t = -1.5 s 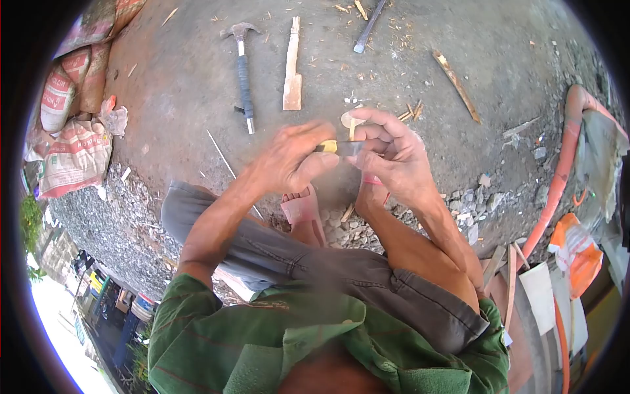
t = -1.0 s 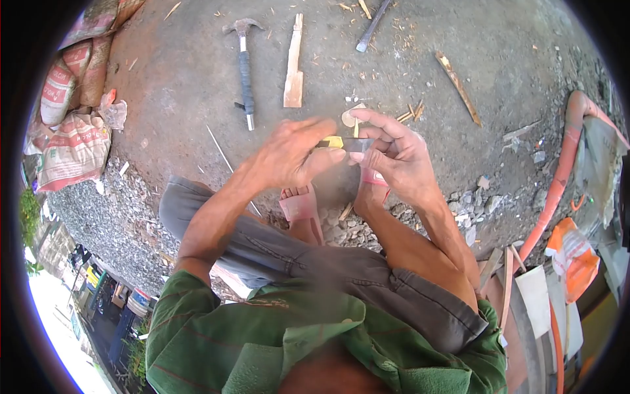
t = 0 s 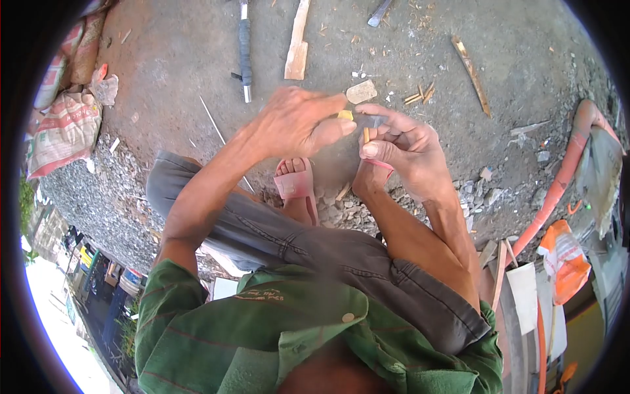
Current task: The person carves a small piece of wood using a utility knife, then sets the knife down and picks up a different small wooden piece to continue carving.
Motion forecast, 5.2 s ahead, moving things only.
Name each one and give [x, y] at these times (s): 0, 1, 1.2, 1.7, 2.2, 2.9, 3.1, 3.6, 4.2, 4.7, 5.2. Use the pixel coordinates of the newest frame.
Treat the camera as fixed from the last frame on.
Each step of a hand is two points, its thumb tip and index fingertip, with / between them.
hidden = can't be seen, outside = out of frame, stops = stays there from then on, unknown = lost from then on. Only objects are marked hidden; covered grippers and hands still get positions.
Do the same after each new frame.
yellow utility knife: [345, 116] [349, 131] [344, 110] [344, 111] [317, 94] [313, 89] [309, 90] [319, 96] [325, 98] [343, 92] [353, 67]
small carved wooden peg: [366, 134] [364, 120] [364, 131] [365, 132] [366, 116] [359, 127] [359, 123] [366, 118] [359, 123] [430, 109] [436, 118]
left hand: [348, 130]/[332, 118] [354, 145]/[334, 129] [348, 125]/[331, 107] [349, 123]/[333, 106] [355, 101]/[363, 100] [358, 109]/[359, 103] [352, 101]/[354, 91] [354, 109]/[357, 107] [359, 112]/[351, 108] [353, 101]/[348, 84] [420, 104]/[421, 91]
right hand: [366, 151]/[359, 113] [363, 145]/[358, 106] [364, 150]/[357, 110] [365, 148]/[360, 107] [368, 137]/[385, 90] [374, 134]/[367, 103] [370, 139]/[365, 111] [376, 133]/[372, 113] [362, 134]/[356, 123] [427, 111]/[432, 107] [434, 119]/[439, 115]

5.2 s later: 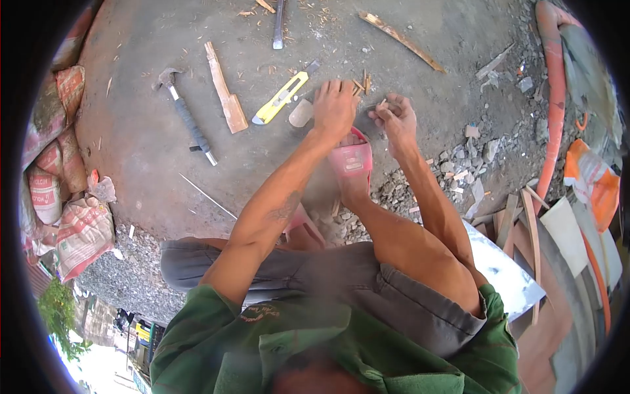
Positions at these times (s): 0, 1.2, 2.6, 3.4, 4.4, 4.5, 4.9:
bunch of small wooden pegs: [362, 85] [362, 85] [365, 84] hidden hidden hidden [374, 103]
left hand: [357, 99]/[352, 86] [349, 110]/[355, 103] [357, 82]/[370, 70] [350, 94]/[354, 86] [325, 118]/[318, 118] [351, 123]/[341, 118] [324, 83]/[325, 77]
right hand: [380, 106]/[385, 98] [371, 108]/[371, 106] [366, 93]/[380, 86] [371, 106]/[372, 106] [337, 113]/[325, 119] [338, 111]/[324, 118] [379, 86]/[373, 93]

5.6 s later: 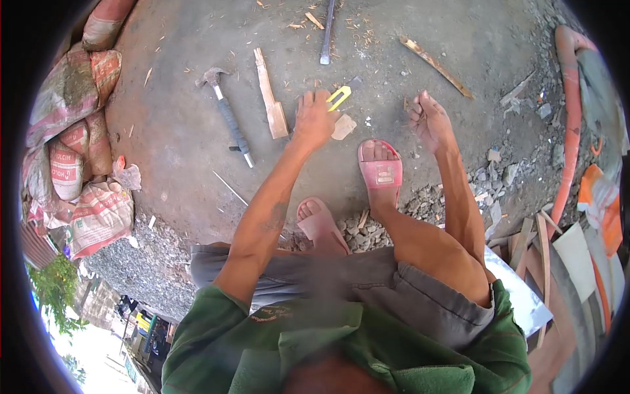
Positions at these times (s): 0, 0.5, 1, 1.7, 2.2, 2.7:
yellow utility knife: [337, 98] [329, 104] [338, 118] [326, 7] [338, 17] [273, 44]
dark metal chisel: [328, 31] [328, 31] [328, 31] [330, 16] [331, 6] [279, 42]
left hand: [335, 113]/[327, 95] [333, 96]/[334, 90] [337, 104]/[342, 102] [344, 18]/[315, 13] [347, 33]/[322, 19] [288, 60]/[277, 62]
right hand: [425, 89]/[420, 104] [436, 92]/[423, 103] [415, 99]/[411, 114] [406, 101]/[414, 106] [400, 92]/[397, 100] [465, 68]/[467, 69]

